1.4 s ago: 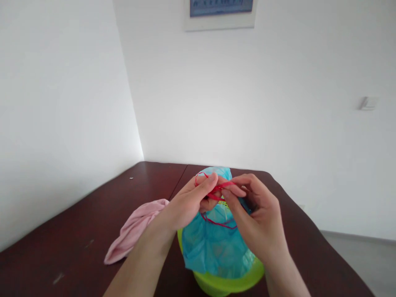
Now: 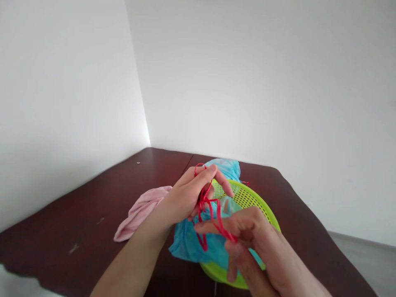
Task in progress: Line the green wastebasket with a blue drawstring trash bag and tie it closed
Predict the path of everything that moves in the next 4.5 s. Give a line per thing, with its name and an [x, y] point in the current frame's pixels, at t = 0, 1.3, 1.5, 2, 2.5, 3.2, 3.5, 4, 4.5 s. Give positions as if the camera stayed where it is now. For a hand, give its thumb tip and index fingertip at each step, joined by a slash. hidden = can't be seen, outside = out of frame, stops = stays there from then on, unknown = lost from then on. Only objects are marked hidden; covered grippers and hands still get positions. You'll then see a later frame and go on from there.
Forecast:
filled blue drawstring trash bag: [204, 239] [205, 237] [208, 240] [216, 236] [216, 242] [225, 231] [228, 229] [236, 225] [236, 222]
left hand: [222, 163]/[233, 194] [214, 158]/[225, 177] [219, 163]/[233, 188] [210, 192]/[235, 178] [196, 185]/[237, 214] [187, 170]/[188, 213] [177, 165]/[186, 202] [197, 172]/[188, 181] [186, 148]/[187, 146]
right hand: [226, 245]/[221, 240] [225, 205]/[221, 210] [226, 201]/[223, 211] [235, 202]/[229, 186] [236, 200]/[224, 201] [289, 177]/[289, 193] [296, 171]/[302, 196] [304, 170]/[319, 190] [301, 172]/[316, 192]

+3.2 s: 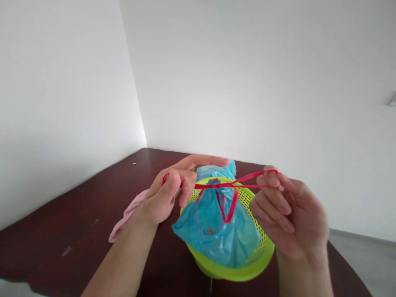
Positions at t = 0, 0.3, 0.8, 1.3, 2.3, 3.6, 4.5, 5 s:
filled blue drawstring trash bag: [218, 227] [222, 225] [230, 222] [230, 218] [222, 226] [274, 210] stops
pink cloth: [129, 214] [129, 214] [129, 214] [129, 214] [129, 214] [129, 214] [111, 288] [148, 262]
left hand: [176, 166]/[180, 210] [167, 162]/[178, 199] [191, 171]/[182, 179] [179, 147]/[181, 145] [217, 193]/[235, 165] [185, 151]/[187, 142] [90, 296]/[106, 274] unknown
right hand: [276, 172]/[275, 188] [284, 167]/[290, 191] [292, 166]/[306, 185] [288, 168]/[303, 187] [221, 202]/[221, 209] unknown

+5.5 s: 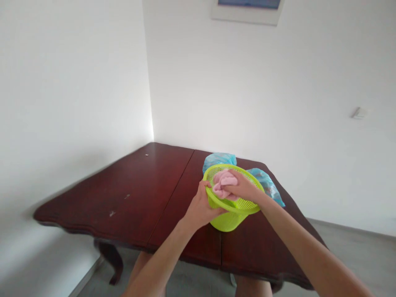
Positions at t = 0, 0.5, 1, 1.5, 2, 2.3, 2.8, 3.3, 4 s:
pink cloth: [224, 184] [224, 187] [245, 190] [268, 195] [297, 200] [265, 225] [267, 225] [209, 274] [175, 192]
left hand: [231, 211]/[214, 185] [218, 210]/[203, 194] [223, 211]/[207, 194] [222, 210]/[207, 193] [211, 213]/[195, 183] [192, 210]/[188, 194] [196, 220]/[196, 212] outside/[203, 263] [177, 203]/[177, 191]
right hand: [225, 185]/[224, 181] [228, 200]/[220, 195] unknown

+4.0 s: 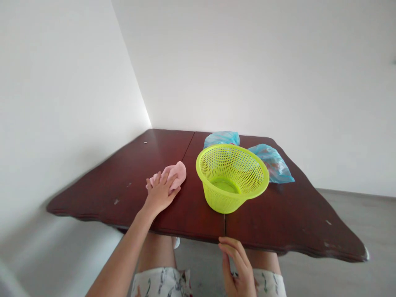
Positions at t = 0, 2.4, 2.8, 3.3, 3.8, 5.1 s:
pink cloth: [170, 177] [163, 164] stops
left hand: [177, 186]/[177, 174] [205, 128]/[203, 125] [220, 130]/[220, 126] [206, 128]/[205, 128] [219, 136]/[217, 136] [211, 140]/[215, 136]
right hand: [228, 255]/[219, 248] [233, 140]/[233, 133] [229, 129]/[225, 133] [232, 128]/[233, 128] [224, 134]/[227, 133] [236, 128]/[239, 132]

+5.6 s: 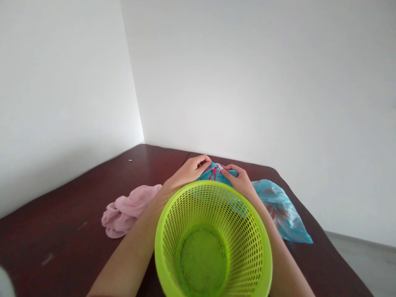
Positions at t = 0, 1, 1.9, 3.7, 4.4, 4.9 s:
blue drawstring bag with pale contents: [217, 175] [218, 171] [215, 170] [217, 169] [217, 171] [206, 169]
left hand: [211, 162]/[211, 167] [207, 164]/[201, 174] [199, 163]/[197, 165] [204, 169]/[214, 148] [177, 164]/[190, 162] [187, 165]/[192, 147]
right hand: [221, 168]/[224, 172] [241, 165]/[236, 164] [240, 163]/[238, 163] unknown

